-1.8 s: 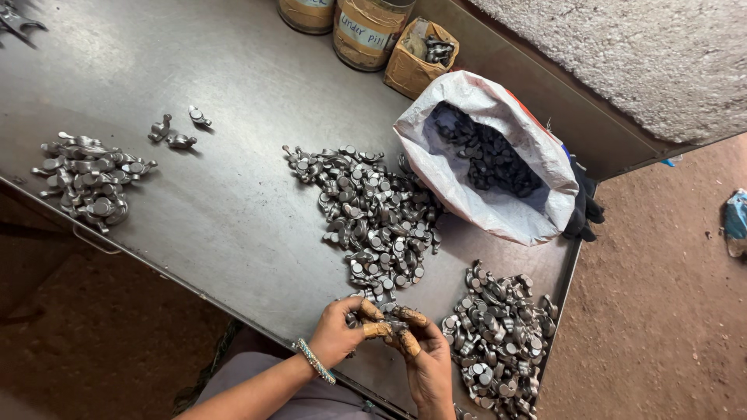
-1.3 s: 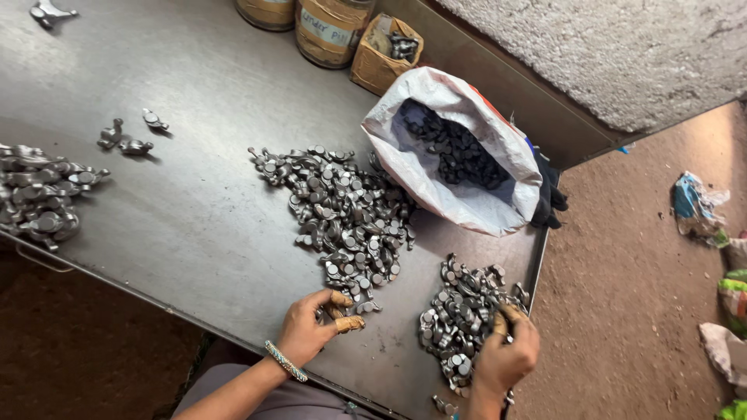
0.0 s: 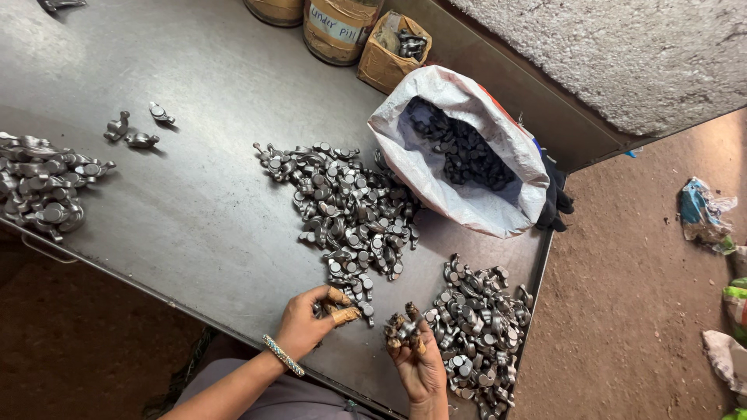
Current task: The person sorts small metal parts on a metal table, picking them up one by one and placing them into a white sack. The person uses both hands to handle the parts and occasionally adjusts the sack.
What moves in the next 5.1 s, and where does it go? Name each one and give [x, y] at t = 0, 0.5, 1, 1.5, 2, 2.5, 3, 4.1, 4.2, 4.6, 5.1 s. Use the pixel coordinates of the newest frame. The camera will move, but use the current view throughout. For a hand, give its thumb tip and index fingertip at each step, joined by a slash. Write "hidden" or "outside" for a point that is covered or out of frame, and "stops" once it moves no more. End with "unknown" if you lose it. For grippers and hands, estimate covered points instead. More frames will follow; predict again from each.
small steel rocker arm: [404, 330] [408, 327] [377, 313] [345, 305] [352, 306] [355, 306] [364, 313] [351, 308] [349, 309] [343, 310] [343, 309]
handful of small steel rocker arms: [321, 308] [326, 305] [335, 300] [317, 297] [319, 306] [322, 307] [333, 318] hidden hidden hidden hidden
left hand: [356, 310]/[349, 298] [364, 305]/[355, 293] [365, 295]/[367, 282] [345, 285]/[340, 285] [349, 300]/[347, 300] [351, 306]/[348, 302] [369, 332]/[355, 320] [344, 303]/[348, 306] [343, 301]/[348, 304] [338, 299]/[343, 302] [338, 298]/[339, 301]
right hand: [417, 331]/[414, 307] [418, 328]/[414, 305] [389, 312]/[384, 292] [354, 328]/[369, 306] [364, 315]/[373, 304] [366, 314]/[373, 304] [373, 312]/[373, 299] [378, 304]/[362, 302] [378, 304]/[362, 302] [374, 304]/[358, 302] [349, 320]/[353, 304]

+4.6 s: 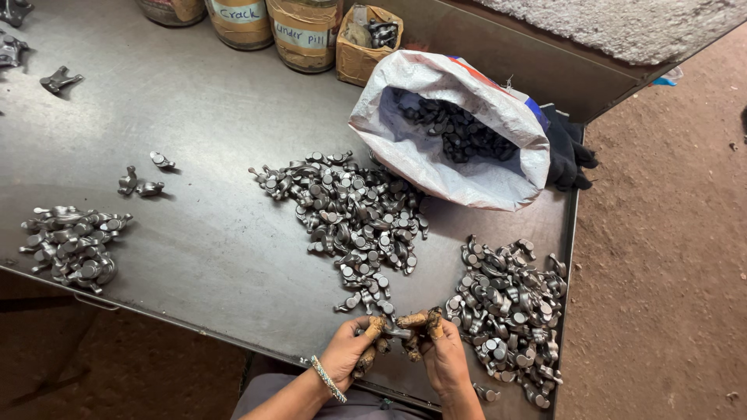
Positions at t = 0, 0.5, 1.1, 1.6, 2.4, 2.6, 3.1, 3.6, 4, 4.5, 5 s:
small steel rocker arm: hidden hidden hidden [375, 310] [375, 310] [375, 310] [391, 325] [383, 330] [378, 329] [377, 340] [514, 313]
left hand: [387, 316]/[394, 317] [387, 314]/[389, 316] [392, 314]/[392, 319] [381, 322]/[379, 319] [354, 320]/[331, 280] [343, 310]/[329, 281] [371, 331]/[356, 302] [377, 319]/[373, 316] [373, 322]/[368, 321] [377, 327]/[371, 331] [351, 315]/[338, 292]
right hand: [435, 312]/[414, 311] [407, 339]/[407, 316] [408, 340]/[410, 314] [399, 334]/[401, 311] [419, 308]/[429, 296] [375, 316]/[380, 299] [398, 332]/[408, 310] [392, 342]/[400, 313] [397, 334]/[403, 316] [392, 346]/[393, 332] [508, 302]/[519, 293]

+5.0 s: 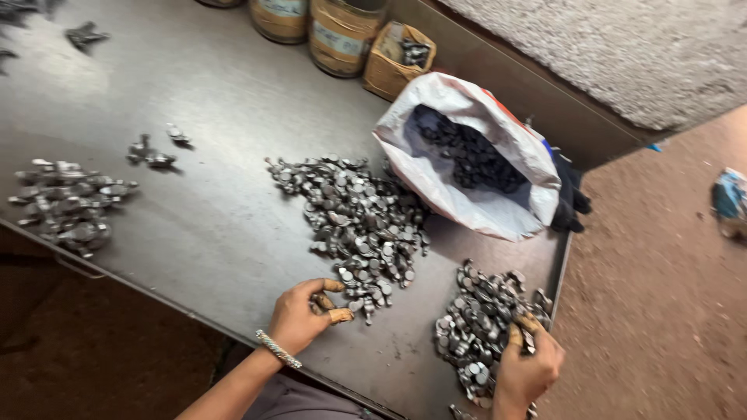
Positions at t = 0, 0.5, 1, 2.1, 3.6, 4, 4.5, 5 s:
small steel rocker arm: hidden [375, 310] [377, 345] [383, 336] [391, 316] [380, 334] [378, 344] [523, 339]
left hand: [355, 313]/[344, 287] [356, 325]/[345, 285] [357, 322]/[348, 295] [375, 327]/[371, 317] [362, 322]/[350, 284] [373, 336]/[370, 319] [374, 330]/[372, 326] [348, 303]/[335, 255]
right hand: [516, 327]/[529, 319] [375, 326]/[379, 301] [379, 348]/[377, 336] [400, 335]/[403, 324] [403, 324]/[406, 305] [398, 339]/[397, 323] [391, 341]/[387, 333] [513, 321]/[527, 325]

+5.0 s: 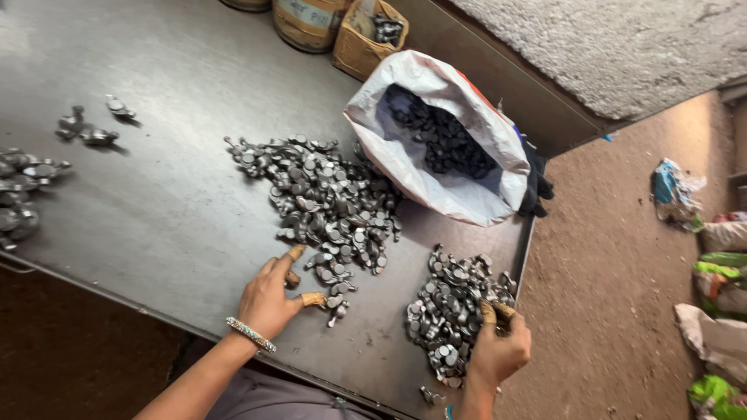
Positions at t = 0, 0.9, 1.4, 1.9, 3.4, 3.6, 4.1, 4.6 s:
small steel rocker arm: [337, 313] [378, 312] [499, 342] hidden hidden hidden hidden hidden
small steel rocker arm: hidden hidden hidden [355, 290] [371, 315] [370, 318] [365, 330] [383, 330]
left hand: [321, 293]/[306, 241] [336, 309]/[323, 261] [336, 311]/[327, 286] [334, 292]/[325, 273] [370, 309]/[366, 304] [369, 306]/[364, 314] [363, 300]/[359, 329] [366, 307]/[367, 322]
right hand: [490, 305]/[504, 308] [389, 313]/[393, 303] [487, 327]/[491, 327] [353, 308]/[363, 283] [386, 314]/[384, 303] [387, 311]/[381, 306] [384, 309]/[369, 311] [390, 312]/[398, 317]

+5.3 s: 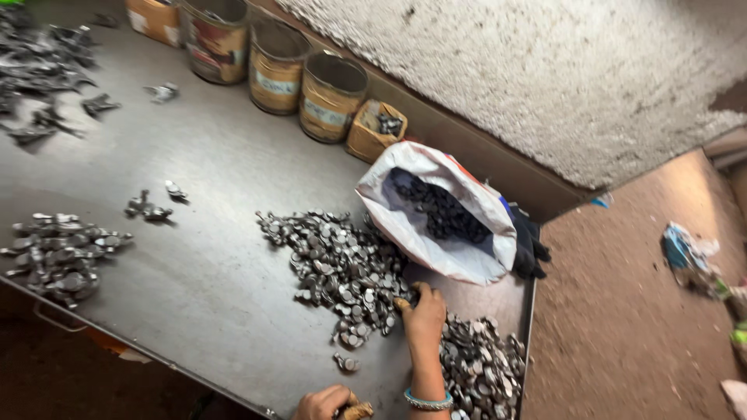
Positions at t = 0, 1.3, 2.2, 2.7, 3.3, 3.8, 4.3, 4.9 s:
small steel rocker arm: [410, 296] [363, 389] [357, 388] [360, 389] hidden hidden hidden hidden
small steel rocker arm: [347, 364] [347, 364] [347, 364] [347, 364] [340, 364] [397, 384] [402, 378] [499, 357]
left hand: [374, 395]/[362, 392] [355, 405]/[345, 383] [356, 382]/[353, 367] [359, 368]/[370, 377] [328, 329]/[331, 338] [341, 337]/[347, 349] [342, 342]/[346, 353] [318, 300]/[318, 260]
right hand: [397, 298]/[415, 282] [363, 393]/[368, 374] [379, 387]/[377, 374] [383, 382]/[378, 378] [340, 378]/[350, 356] [407, 376]/[402, 364] [412, 379]/[409, 364] [484, 346]/[495, 338]

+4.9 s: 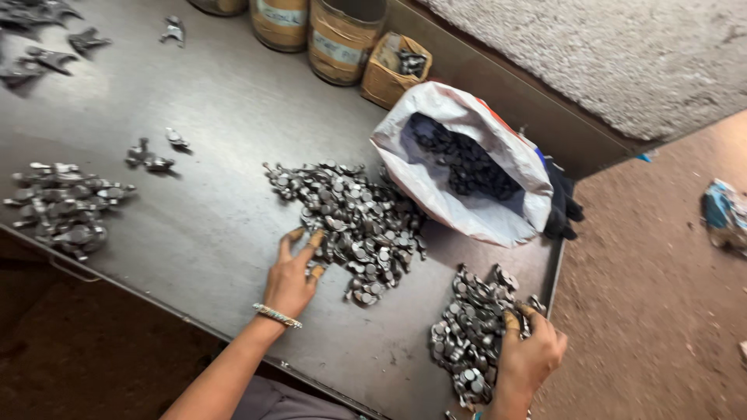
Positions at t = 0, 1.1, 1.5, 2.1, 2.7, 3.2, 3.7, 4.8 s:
small steel rocker arm: hidden [408, 330] [396, 340] [385, 344] [391, 354] hidden hidden hidden
handful of small steel rocker arms: hidden [340, 313] [353, 344] [352, 346] [362, 372] [347, 349] [320, 310] [348, 331]
small steel rocker arm: hidden [389, 299] [389, 299] [389, 299] [389, 299] [396, 305] [413, 315] [424, 340]
left hand: [328, 259]/[327, 216] [346, 309]/[354, 276] [389, 356]/[379, 318] [385, 350]/[377, 331] [393, 340]/[400, 357] [374, 312]/[378, 322] [349, 306]/[338, 283] [384, 332]/[377, 325]
right hand: [506, 310]/[520, 303] [401, 326]/[415, 315] [409, 337]/[419, 326] [404, 347]/[414, 333] [413, 341]/[412, 336] [393, 319]/[394, 297] [412, 320]/[420, 303] [433, 343]/[434, 324]

